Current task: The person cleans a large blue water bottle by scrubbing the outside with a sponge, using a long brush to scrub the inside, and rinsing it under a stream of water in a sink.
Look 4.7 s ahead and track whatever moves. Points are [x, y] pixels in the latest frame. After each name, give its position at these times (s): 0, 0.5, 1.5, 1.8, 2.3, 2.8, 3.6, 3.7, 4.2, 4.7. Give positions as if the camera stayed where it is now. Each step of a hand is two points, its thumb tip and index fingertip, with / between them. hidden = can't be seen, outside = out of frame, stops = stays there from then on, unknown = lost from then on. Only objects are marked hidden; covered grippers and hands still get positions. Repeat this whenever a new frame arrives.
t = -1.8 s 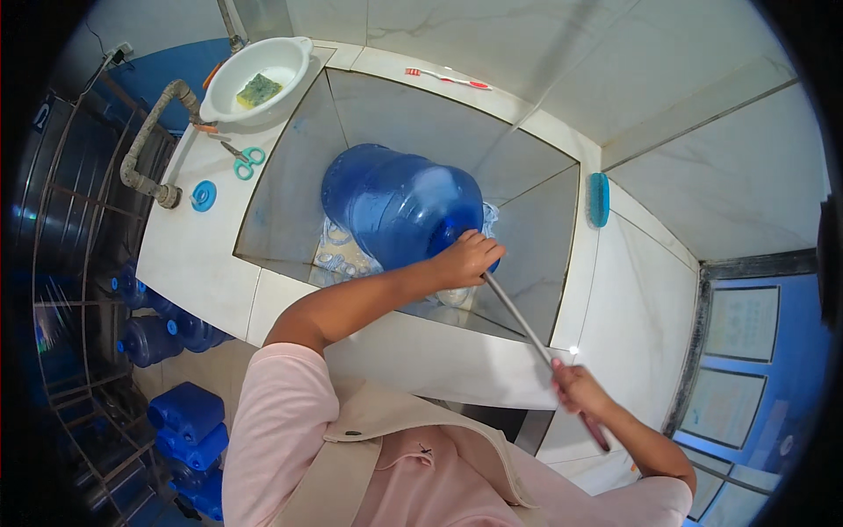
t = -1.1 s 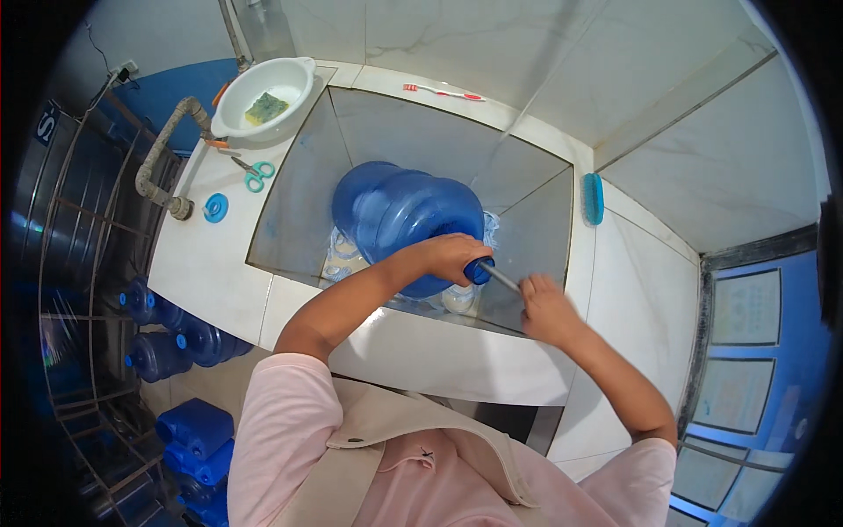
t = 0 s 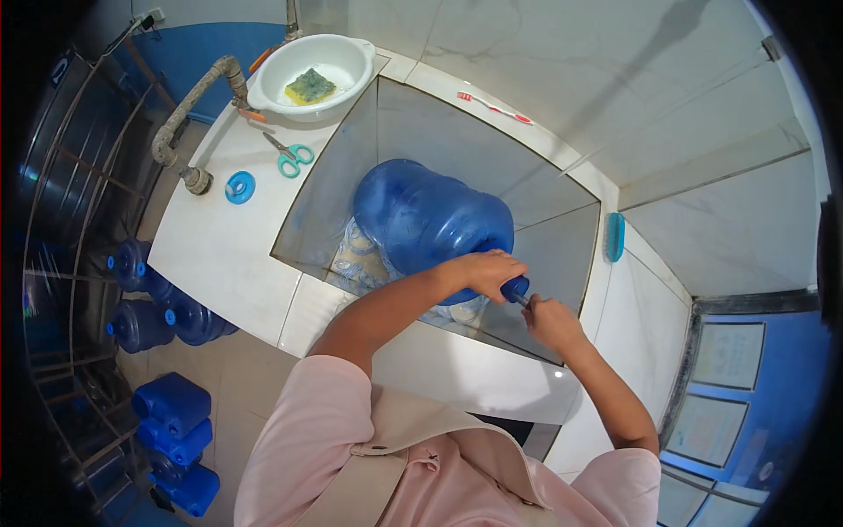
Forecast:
long metal-handled bottle brush: [520, 298] [518, 295] [519, 299] [509, 320] [525, 322] [537, 329] [547, 316] [537, 329] [540, 338] [545, 335]
left hand: [501, 299]/[518, 277] [501, 299]/[519, 275] [502, 303]/[520, 282] [491, 316]/[510, 299] [493, 308]/[511, 292] [493, 310]/[513, 299] [494, 306]/[517, 293] [502, 302]/[524, 288] [504, 293]/[520, 275] [505, 296]/[525, 271]
right hand: [526, 311]/[538, 309] [524, 310]/[534, 313] [521, 297]/[534, 298] [521, 329]/[528, 350] [565, 368]/[574, 386] [597, 392]/[601, 387] [573, 345]/[588, 349] [566, 356]/[571, 371] [560, 352]/[563, 371] [562, 344]/[566, 364]

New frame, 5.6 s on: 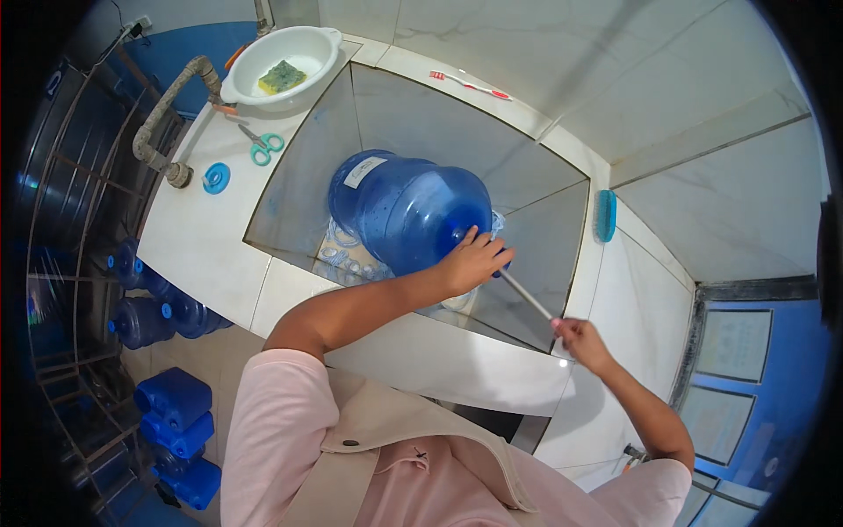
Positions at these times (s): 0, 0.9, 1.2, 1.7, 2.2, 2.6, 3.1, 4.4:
long metal-handled bottle brush: [529, 298] [528, 273] [516, 268] [524, 263] [518, 273] [514, 267] [525, 261] [509, 268]
left hand: [485, 275]/[507, 255] [494, 262]/[511, 237] [481, 284]/[504, 261] [486, 275]/[510, 252] stops
right hand: [552, 323]/[558, 335] [549, 290]/[563, 306] [517, 276]/[537, 279] [539, 279]/[548, 279] [534, 286]/[537, 284] [536, 286]/[541, 275] [595, 294]/[599, 277] [522, 286]/[532, 276]

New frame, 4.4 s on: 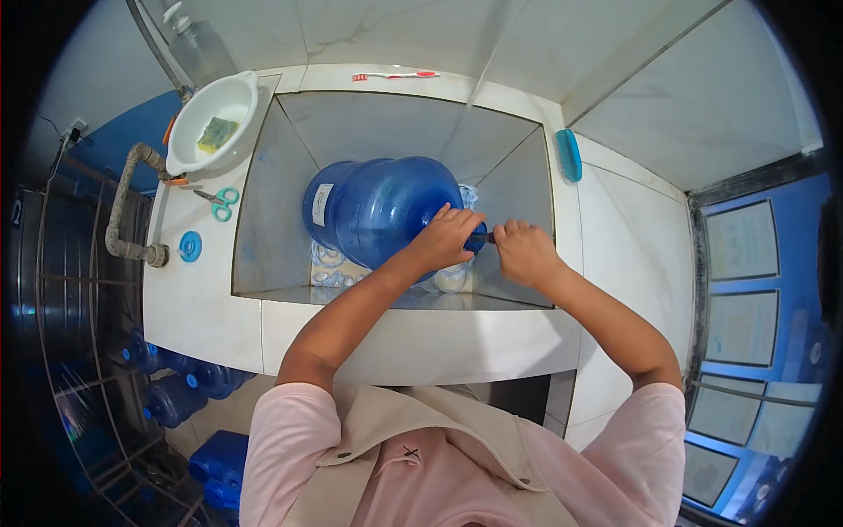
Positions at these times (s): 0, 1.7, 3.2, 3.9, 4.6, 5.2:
large blue water bottle: [386, 211] [378, 213] [377, 222] [367, 218] stops
long metal-handled bottle brush: [485, 237] [481, 252] [533, 320] [538, 301] [543, 247] [536, 273]
left hand: [470, 252]/[482, 221] [456, 262]/[478, 235] [467, 266]/[475, 250] [467, 276]/[490, 253] [466, 244]/[467, 212] [461, 273]/[472, 240]
right hand: [503, 250]/[510, 237] [495, 261]/[510, 269] [470, 271]/[483, 283] [465, 278]/[477, 283] [495, 242]/[511, 239] [471, 268]/[485, 268]

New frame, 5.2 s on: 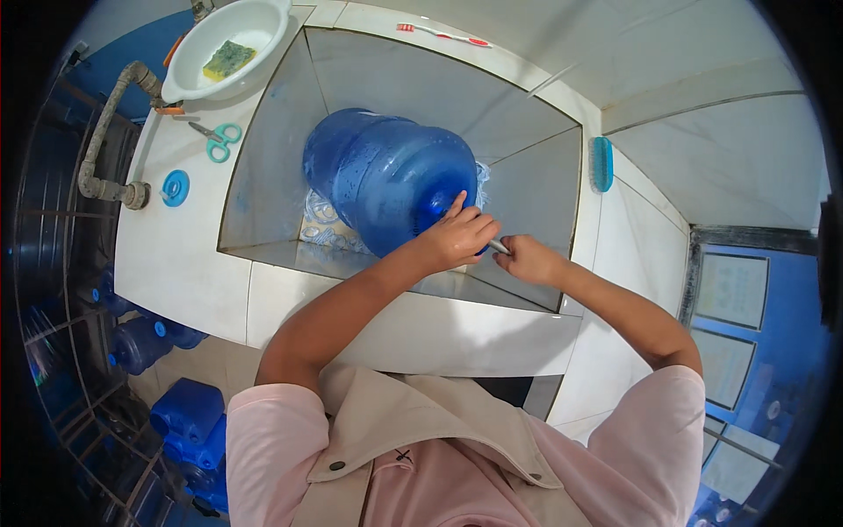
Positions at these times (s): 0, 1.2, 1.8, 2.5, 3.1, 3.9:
long metal-handled bottle brush: [553, 277] [543, 328] [555, 322] [557, 283] [552, 323] [578, 265]
left hand: [476, 260]/[496, 229] [472, 264]/[487, 238] [460, 270]/[479, 250] [478, 259]/[502, 231] [486, 248]/[510, 216] [479, 244]/[492, 223]
right hand: [489, 258]/[501, 260] [482, 272]/[499, 278] [481, 277]/[492, 282] [499, 259]/[507, 261] [495, 257]/[493, 271] [508, 245]/[522, 241]

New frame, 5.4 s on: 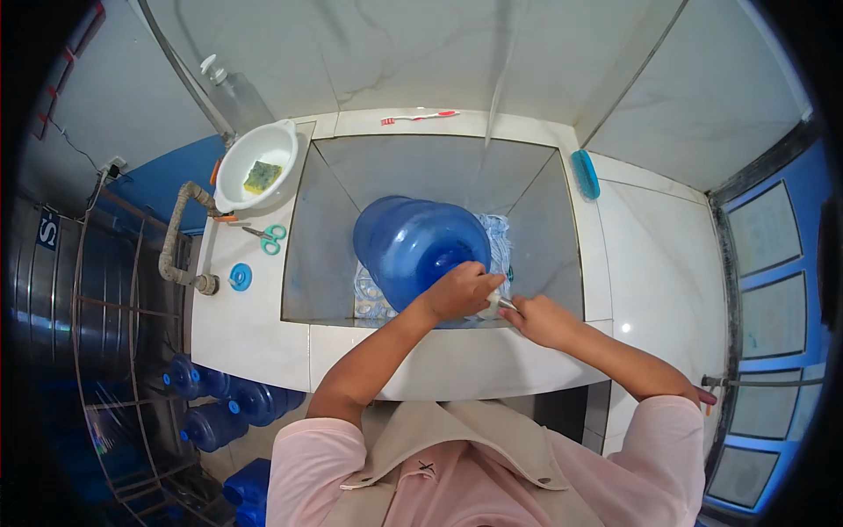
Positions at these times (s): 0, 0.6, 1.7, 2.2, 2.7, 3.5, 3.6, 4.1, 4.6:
large blue water bottle: [421, 253] [425, 251] [426, 240] [427, 242] [418, 239] [414, 194] [429, 214] [463, 215] [456, 180]
long metal-handled bottle brush: [593, 344] [614, 308] [615, 341] [613, 346] [599, 313] [548, 297] stops
left hand: [486, 297]/[502, 277] [497, 301]/[516, 278] [513, 268]/[511, 229] [508, 280]/[513, 255] [472, 255]/[468, 220] [199, 173]/[211, 165] [216, 197]/[228, 193] [278, 213]/[291, 216] [258, 187]/[271, 191]
right hand: [505, 314]/[519, 310] [534, 307]/[546, 308] [549, 289]/[559, 305] [555, 294]/[565, 314] [524, 256]/[525, 250] [506, 236]/[493, 234] [521, 236]/[509, 233] [577, 216]/[563, 213] [578, 195]/[563, 193]

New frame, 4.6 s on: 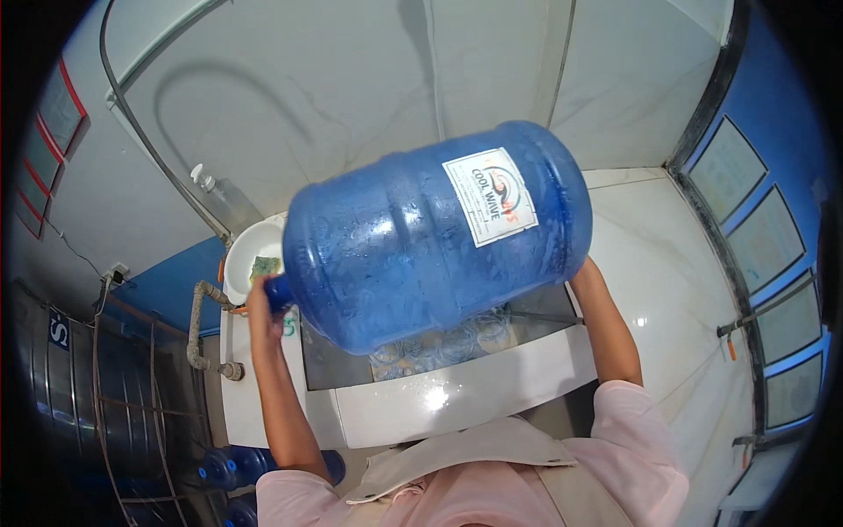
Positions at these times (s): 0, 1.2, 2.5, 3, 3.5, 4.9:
large blue water bottle: [432, 235] [442, 263] [456, 267] [422, 272] [408, 309] [394, 324]
left hand: [268, 275]/[280, 277] [428, 196]/[402, 188] [446, 187]/[452, 189] [360, 208]/[364, 209] [316, 299]/[311, 304] [284, 323]/[259, 333]
right hand: [539, 215]/[526, 218] [431, 167]/[427, 173] [455, 208]/[451, 209] [428, 180]/[426, 186] [446, 262]/[445, 264] [435, 284]/[436, 286]

